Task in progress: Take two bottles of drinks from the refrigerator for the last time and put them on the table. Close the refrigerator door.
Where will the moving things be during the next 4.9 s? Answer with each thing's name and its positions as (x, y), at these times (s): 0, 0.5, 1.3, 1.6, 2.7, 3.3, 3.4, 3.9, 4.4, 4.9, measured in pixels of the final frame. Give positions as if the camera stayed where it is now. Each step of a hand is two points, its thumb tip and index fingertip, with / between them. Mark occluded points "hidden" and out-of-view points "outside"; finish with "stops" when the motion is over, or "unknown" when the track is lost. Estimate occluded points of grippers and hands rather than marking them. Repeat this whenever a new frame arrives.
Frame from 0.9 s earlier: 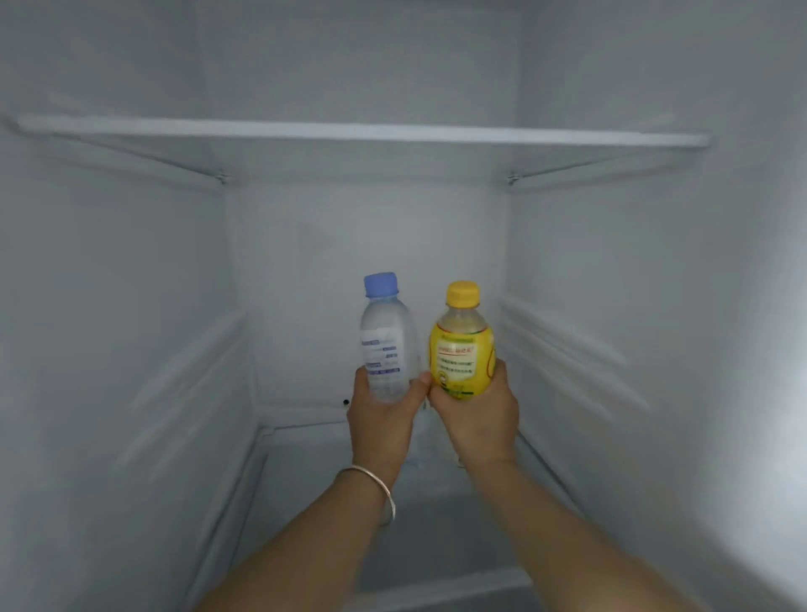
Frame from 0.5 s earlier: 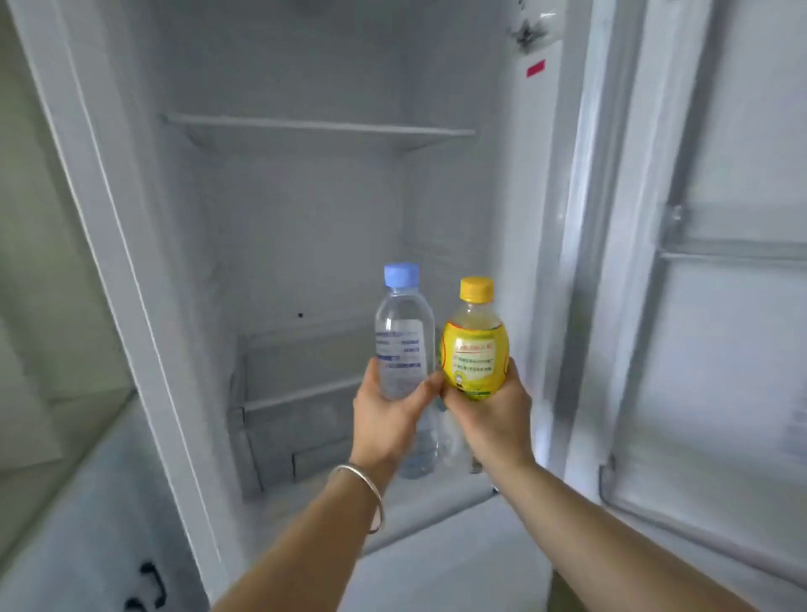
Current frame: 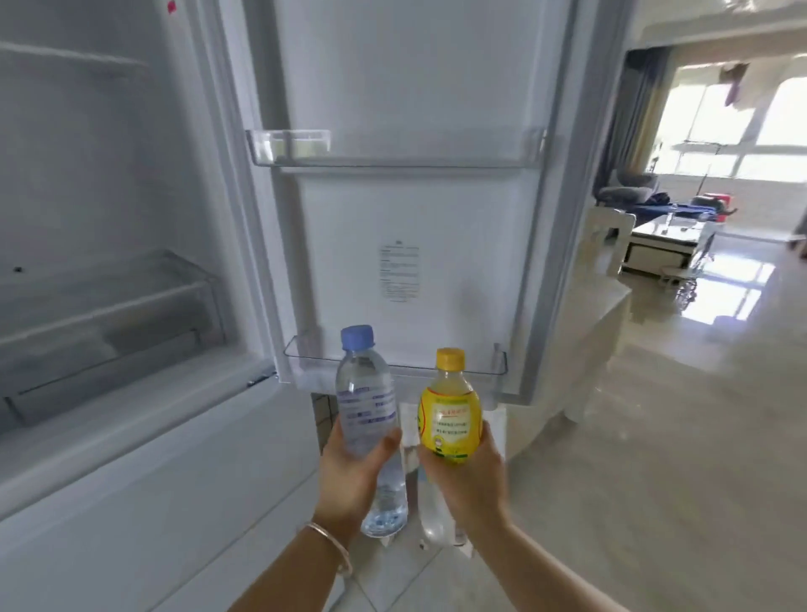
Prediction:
clear water bottle with light blue cap: (371, 429) (655, 449) (586, 312) (528, 304) (399, 324) (398, 327) (397, 325) (392, 320) stops
yellow-label bottle with yellow cap: (449, 442) (770, 467) (642, 307) (566, 290) (420, 299) (419, 304) stops
left hand: (401, 432)/(384, 410) (706, 456)/(673, 437) (613, 308)/(598, 304) (552, 295)/(539, 294) (418, 304)/(400, 314) (417, 311)/(396, 316) (418, 310)/(395, 315) (437, 298)/(417, 295) (529, 285)/(523, 276) (570, 269)/(578, 250)
right hand: (417, 443)/(447, 427) (739, 464)/(757, 456) (626, 307)/(637, 305) (557, 292)/(561, 290) (416, 307)/(417, 300) (416, 314)/(417, 305) (420, 316)/(419, 309) (451, 299)/(444, 294) (514, 291)/(496, 283) (542, 260)/(519, 251)

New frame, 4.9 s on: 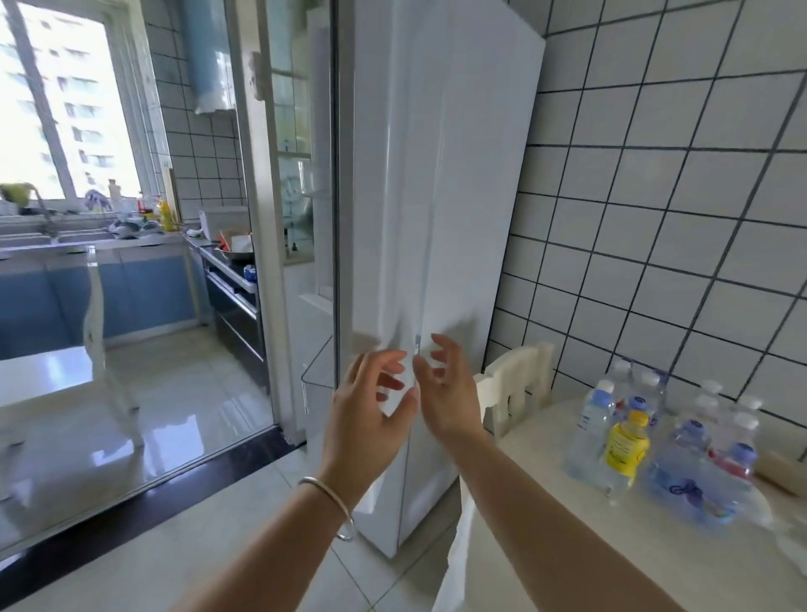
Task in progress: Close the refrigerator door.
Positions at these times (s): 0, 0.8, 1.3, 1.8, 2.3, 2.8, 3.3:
white refrigerator door: (378, 240) (314, 230) (303, 212) (303, 191) (325, 192) (335, 182) (359, 180)
left hand: (415, 390)/(406, 359) (280, 313)/(249, 300) (199, 278)/(191, 274) (195, 242)/(200, 245) (232, 225)/(239, 229) (268, 218)/(274, 218) (294, 220)/(298, 217)
right hand: (418, 353)/(431, 332) (290, 322)/(312, 313) (226, 309)/(263, 275) (261, 283)/(269, 245) (282, 262)/(285, 235) (302, 255)/(312, 234) (317, 261)/(319, 227)

